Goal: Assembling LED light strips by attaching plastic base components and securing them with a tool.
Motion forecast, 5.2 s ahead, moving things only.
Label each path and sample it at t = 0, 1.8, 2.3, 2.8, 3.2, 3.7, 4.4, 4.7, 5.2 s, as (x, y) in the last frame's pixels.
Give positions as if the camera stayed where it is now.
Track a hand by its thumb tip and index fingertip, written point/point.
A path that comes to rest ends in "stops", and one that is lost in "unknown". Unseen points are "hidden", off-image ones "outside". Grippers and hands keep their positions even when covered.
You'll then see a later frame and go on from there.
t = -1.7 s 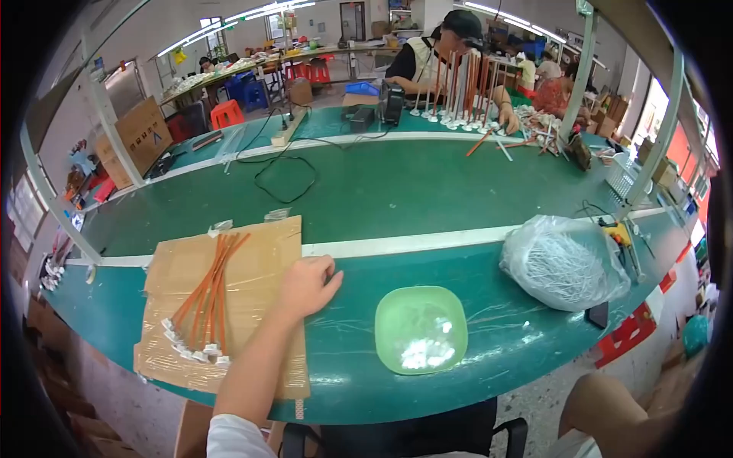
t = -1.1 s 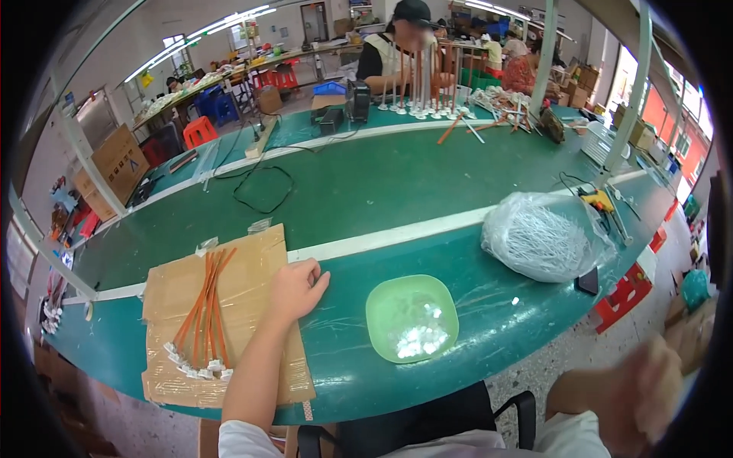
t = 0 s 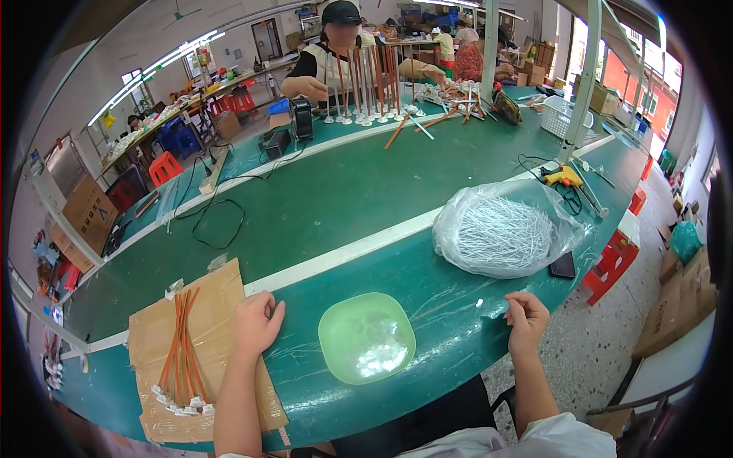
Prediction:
LED strip with orange back and round white base: hidden hidden (363, 236) (370, 233) (409, 213) (411, 109) (295, 228) (292, 251) (285, 250)
LED strip with orange back and round white base: hidden hidden (407, 205) (407, 205) (407, 205) (405, 120) (299, 242) (294, 250) (288, 248)
right hand: (515, 299)/(510, 298) (505, 300)/(501, 297) (480, 236)/(476, 231) (421, 217)/(411, 218) (430, 196)/(418, 198) (416, 154)/(409, 149) (291, 241)/(286, 235) (285, 259)/(284, 252) (275, 261)/(276, 247)

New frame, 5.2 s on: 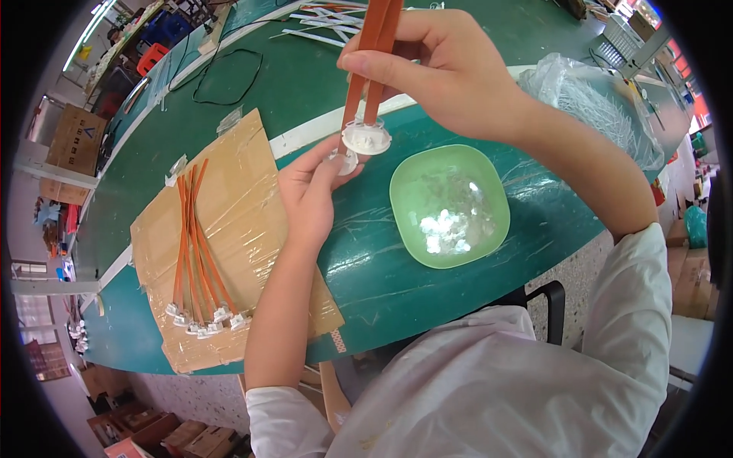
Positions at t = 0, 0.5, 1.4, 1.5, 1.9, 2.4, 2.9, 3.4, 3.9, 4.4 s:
LED strip with orange back and round white base: (380, 63) (318, 93) (307, 91) (307, 91) (307, 91) (307, 91) (307, 91) (308, 93) (429, 61) (403, 131)
LED strip with orange back and round white base: (360, 74) (319, 105) (326, 120) stops
bunch of LED strips with white bases: (326, 23) (326, 23) (347, 38) (347, 35) (359, 39) (385, 64) (377, 74) stops
left hand: (344, 156)/(347, 135) (356, 156)/(319, 124) (369, 161)/(352, 142) (369, 158)/(353, 142) (372, 160)/(356, 147) (370, 158)/(352, 147) (369, 161)/(354, 148) (370, 160)/(353, 152) (349, 153)/(335, 147) (468, 244)/(486, 199)
right hand: (355, 84)/(351, 66) (325, 114)/(325, 92) (352, 58)/(355, 12) (355, 53)/(357, 15) (362, 46)/(368, 28) (385, 71)/(394, 52) (379, 103)/(356, 80) (382, 122)/(369, 110) (483, 219)/(488, 186) (482, 256)/(491, 234)

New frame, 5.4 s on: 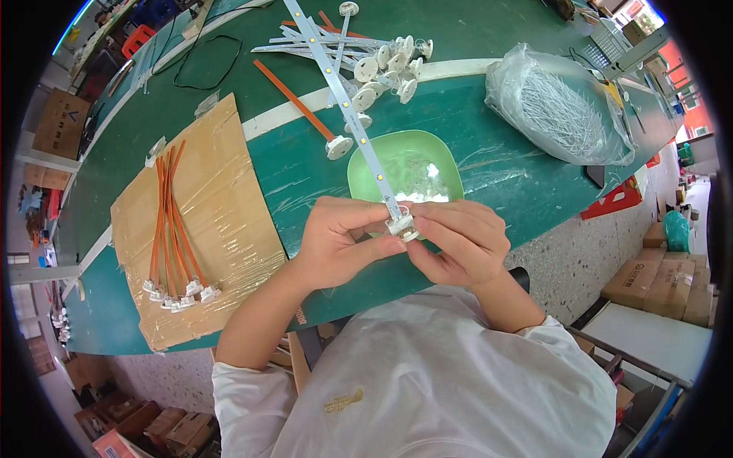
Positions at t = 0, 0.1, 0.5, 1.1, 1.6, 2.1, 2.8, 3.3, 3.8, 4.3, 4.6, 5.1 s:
LED strip with orange back and round white base: (347, 109) (345, 109) (343, 116) (279, 111) (279, 101) (290, 128) (296, 148) (314, 199) (367, 210) (320, 220) (325, 216) (219, 210)
left hand: (400, 245)/(408, 208) (400, 246)/(407, 209) (390, 231)/(399, 199) (354, 177)/(356, 150) (354, 172)/(303, 124) (337, 176)/(352, 150) (362, 211)/(366, 167) (409, 254)/(412, 209) (430, 287)/(438, 249) (422, 283)/(427, 251) (421, 268)/(419, 230) (274, 270)/(264, 253)
right hand: (416, 231)/(424, 217) (414, 230)/(421, 216) (409, 223)/(413, 211) (418, 201)/(410, 183) (395, 178)/(391, 165) (384, 196)/(382, 185) (396, 207)/(398, 199) (436, 243)/(442, 235) (445, 272)/(456, 266) (440, 262)/(446, 261) (437, 257)/(439, 250) (375, 155)/(362, 148)

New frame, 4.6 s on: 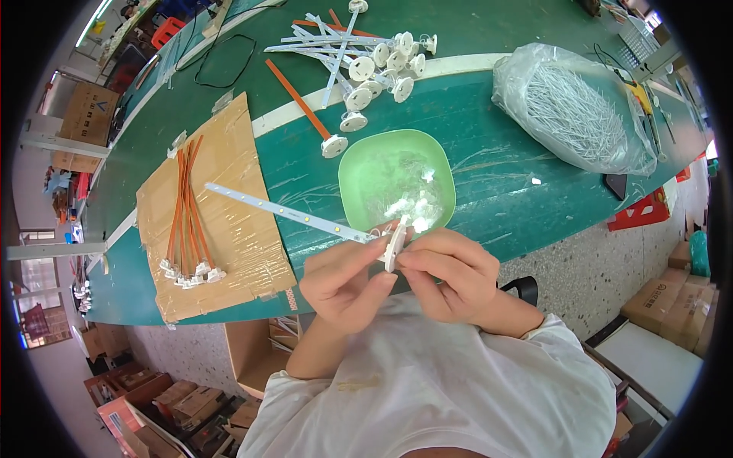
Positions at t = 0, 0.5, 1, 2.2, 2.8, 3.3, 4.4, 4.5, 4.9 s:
LED strip with orange back and round white base: (300, 216) (226, 203) (209, 211) stops
LED strip with orange back and round white base: (300, 102) (300, 102) (267, 138) (307, 174) (283, 198) (282, 179) (333, 140) (332, 144) (318, 164)
left hand: (393, 273)/(387, 235) (271, 260)/(262, 244) (298, 289)/(285, 259) (380, 295)/(371, 260) (362, 312)/(359, 270) (350, 268)/(332, 219) (387, 201)/(369, 164) (388, 201)/(370, 164) (374, 212)/(363, 164)
right hand: (411, 263)/(408, 257) (357, 158)/(343, 152) (348, 218)/(340, 201) (399, 283)/(397, 278) (411, 211)/(406, 201) (414, 210)/(412, 208) (404, 202)/(399, 188) (407, 202)/(403, 189) (414, 207)/(410, 198)

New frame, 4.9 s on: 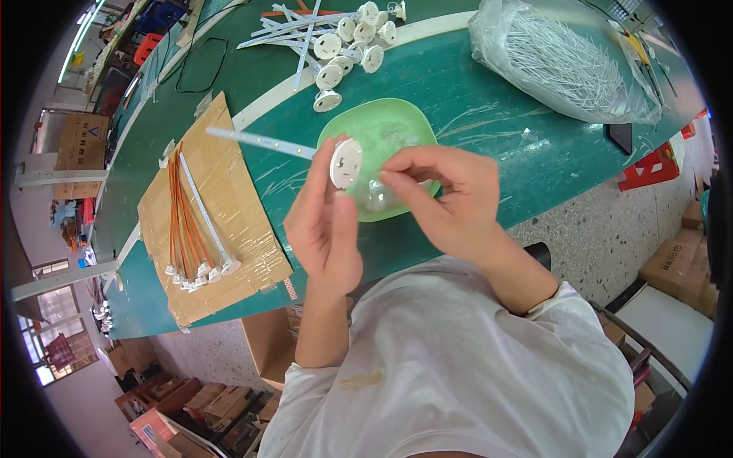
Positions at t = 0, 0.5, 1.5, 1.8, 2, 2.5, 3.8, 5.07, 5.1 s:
LED strip with orange back and round white base: (278, 147) (270, 163) (287, 176) (270, 169) (243, 181) (205, 203) (201, 211) stops
LED strip with orange back and round white base: (308, 39) (308, 39) (308, 39) (308, 39) (308, 39) (308, 39) (335, 124) (532, 229) (529, 233)
left hand: (350, 188)/(331, 140) (335, 206)/(319, 154) (347, 237)/(335, 182) (358, 233)/(342, 192) (340, 236)/(321, 204) (260, 245)/(254, 229) (367, 278)/(361, 219) (356, 292)/(353, 210) (342, 295)/(355, 216)
right hand: (394, 177)/(387, 168) (383, 201)/(382, 189) (377, 225)/(380, 217) (379, 218)/(376, 213) (368, 235)/(355, 226) (347, 14)/(339, 6) (401, 224)/(401, 202) (407, 270)/(403, 259) (405, 280)/(401, 269)

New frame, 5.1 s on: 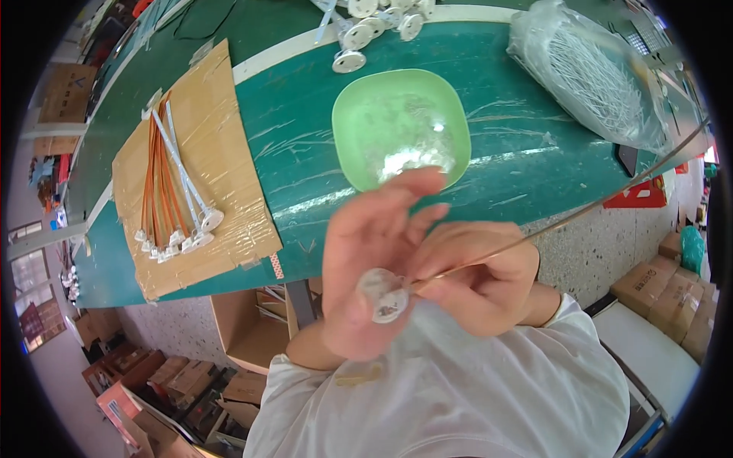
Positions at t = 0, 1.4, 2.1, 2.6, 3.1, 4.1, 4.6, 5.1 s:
LED strip with orange back and round white base: (538, 232) (517, 285) (463, 263) (425, 137) (490, 124) (478, 71) (475, 66) (470, 60)
left hand: (371, 285)/(391, 188) (285, 265)/(454, 196) (277, 239)/(429, 162) (420, 288)/(437, 230) (473, 275)/(475, 208) (552, 136)/(538, 116) (548, 133)/(534, 117) (542, 117)/(525, 102)
right hand: (437, 270)/(437, 258) (426, 288)/(422, 296) (419, 273)/(421, 267) (425, 223)/(423, 200) (483, 211)/(484, 197) (529, 133)/(531, 124) (529, 133)/(529, 121) (527, 130)/(528, 116)

